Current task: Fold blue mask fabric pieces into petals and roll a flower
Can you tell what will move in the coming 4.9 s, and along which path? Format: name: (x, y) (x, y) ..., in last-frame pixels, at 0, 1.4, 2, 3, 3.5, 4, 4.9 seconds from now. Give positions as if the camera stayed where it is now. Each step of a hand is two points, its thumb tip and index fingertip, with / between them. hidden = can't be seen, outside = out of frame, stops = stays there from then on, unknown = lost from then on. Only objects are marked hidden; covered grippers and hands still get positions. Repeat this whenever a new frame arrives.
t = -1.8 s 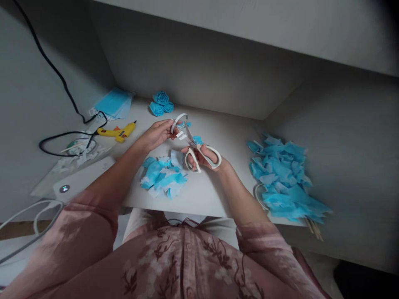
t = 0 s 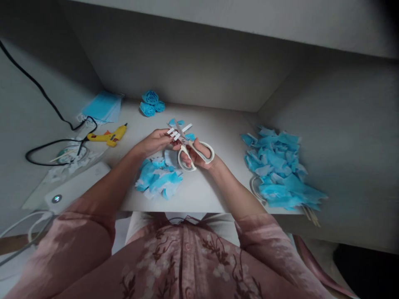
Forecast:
white-handled scissors: (188, 145) (186, 146) (188, 145) (178, 154) (177, 154) (172, 157) (185, 148)
thin white tape roll: (185, 130) (175, 127) (176, 127) (169, 134) (169, 135) (160, 127) (170, 129)
left hand: (176, 140)/(177, 139) (167, 122)/(169, 135) (167, 125)/(167, 135) (165, 132)/(165, 137) (165, 133)/(166, 136) (164, 120)/(165, 128) (166, 129)/(175, 126)
right hand: (195, 137)/(178, 153) (190, 142)/(175, 154) (189, 136)/(178, 153) (178, 156)/(171, 161) (173, 155)/(170, 160) (170, 168)/(169, 161) (189, 147)/(176, 156)

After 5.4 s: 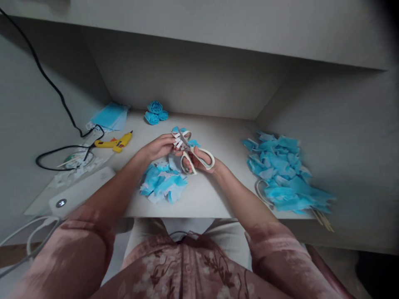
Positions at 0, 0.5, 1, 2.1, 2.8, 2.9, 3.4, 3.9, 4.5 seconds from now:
white-handled scissors: (190, 150) (190, 150) (191, 149) (258, 142) (215, 177) (214, 173) (212, 179) (216, 191) (211, 163)
thin white tape roll: (183, 138) (183, 136) (183, 136) (212, 141) (209, 146) stops
left hand: (179, 141)/(179, 143) (178, 140)/(184, 138) (173, 139)/(184, 136) (214, 148)/(211, 149) (188, 153)/(187, 157) (179, 150)/(181, 153) (208, 193)/(215, 185) (201, 198)/(208, 192) (187, 165)/(192, 156)
right hand: (195, 146)/(179, 158) (193, 144)/(180, 158) (190, 139)/(181, 157) (261, 129)/(239, 131) (221, 159)/(217, 163) (221, 158)/(219, 162) (224, 161)/(219, 155) (229, 171)/(221, 164) (222, 158)/(216, 157)

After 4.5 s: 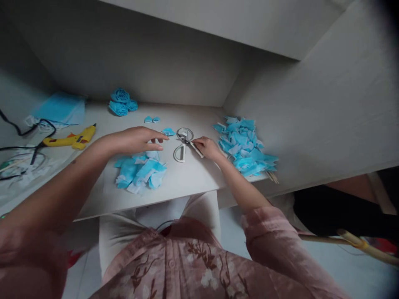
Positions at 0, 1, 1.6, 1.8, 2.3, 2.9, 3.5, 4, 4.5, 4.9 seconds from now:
larger blue mask fabric piece: (168, 131) (168, 131) (171, 133) (176, 131) (178, 128) (179, 131) (178, 134) (176, 127) (127, 103) (116, 112)
left hand: (164, 149)/(169, 142) (160, 124)/(160, 126) (165, 129)/(165, 132) (171, 126)/(169, 129) (180, 131)/(173, 138) (178, 135)/(173, 140) (173, 130)/(168, 136) (175, 129)/(171, 138) (133, 112)/(133, 120) (123, 121)/(121, 127)
right hand: (197, 142)/(191, 142) (196, 123)/(193, 123) (186, 125)/(182, 126) (182, 123)/(176, 119) (178, 123)/(175, 116) (178, 122)/(174, 113) (178, 120)/(175, 112) (175, 124)/(173, 110) (176, 115)/(171, 110) (164, 120)/(157, 118)

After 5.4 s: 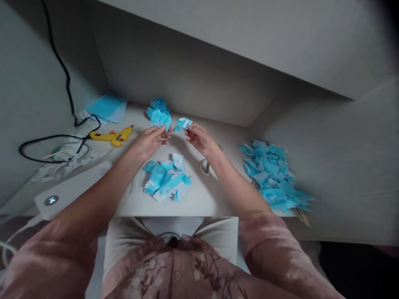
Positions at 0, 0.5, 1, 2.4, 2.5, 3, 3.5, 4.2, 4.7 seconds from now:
larger blue mask fabric piece: (160, 119) (170, 127) (173, 131) (180, 137) (180, 137) (182, 139) (185, 137) (186, 142) (189, 145)
small blue mask fabric petal: (185, 124) (180, 140) (191, 142) (184, 146) (184, 146) (186, 149) (187, 147) (187, 152) (189, 154)
left hand: (168, 126)/(167, 128) (175, 136)/(175, 139) (179, 137)/(176, 143) (183, 144)/(179, 152) (184, 143)/(179, 152) (186, 148)/(181, 154) (186, 143)/(182, 152) (189, 153)/(180, 157) (190, 151)/(180, 160)
right hand: (187, 126)/(189, 126) (190, 137)/(185, 131) (192, 140)/(188, 128) (188, 145)/(184, 138) (189, 144)/(184, 138) (186, 143)/(188, 147) (189, 142)/(189, 145) (187, 146)/(186, 138) (187, 145)/(187, 134)

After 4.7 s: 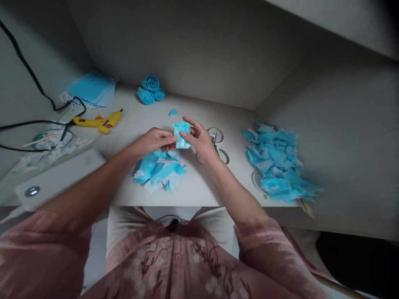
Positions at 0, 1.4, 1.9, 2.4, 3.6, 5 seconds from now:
larger blue mask fabric piece: (182, 130) (184, 134) (178, 125) (176, 121) (178, 119) (181, 119)
small blue mask fabric petal: (183, 141) (184, 145) (178, 136) (180, 132) (176, 130) (178, 128)
left hand: (182, 138)/(173, 148) (183, 141)/(173, 146) (181, 135)/(170, 140) (179, 132)/(169, 137) (175, 129)/(169, 133) (176, 136)/(174, 136)

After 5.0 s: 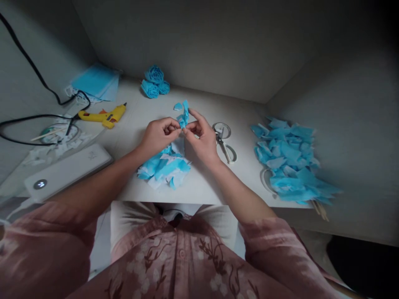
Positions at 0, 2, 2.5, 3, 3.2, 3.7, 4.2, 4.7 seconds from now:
larger blue mask fabric piece: (185, 113) (197, 108) (191, 110) (190, 108) (188, 108) (189, 106) (193, 114) (191, 117)
small blue mask fabric petal: (183, 122) (190, 114) (185, 116) (185, 117) (185, 118) (184, 117) (186, 125) (183, 126)
left hand: (180, 131)/(179, 131) (123, 97)/(125, 94) unknown
right hand: (180, 128)/(185, 108) (200, 116)/(200, 105) (197, 118)/(195, 108) (196, 119)/(193, 108) (195, 121)/(192, 106) (193, 121)/(190, 110) (188, 124)/(189, 121) (186, 126)/(187, 121)

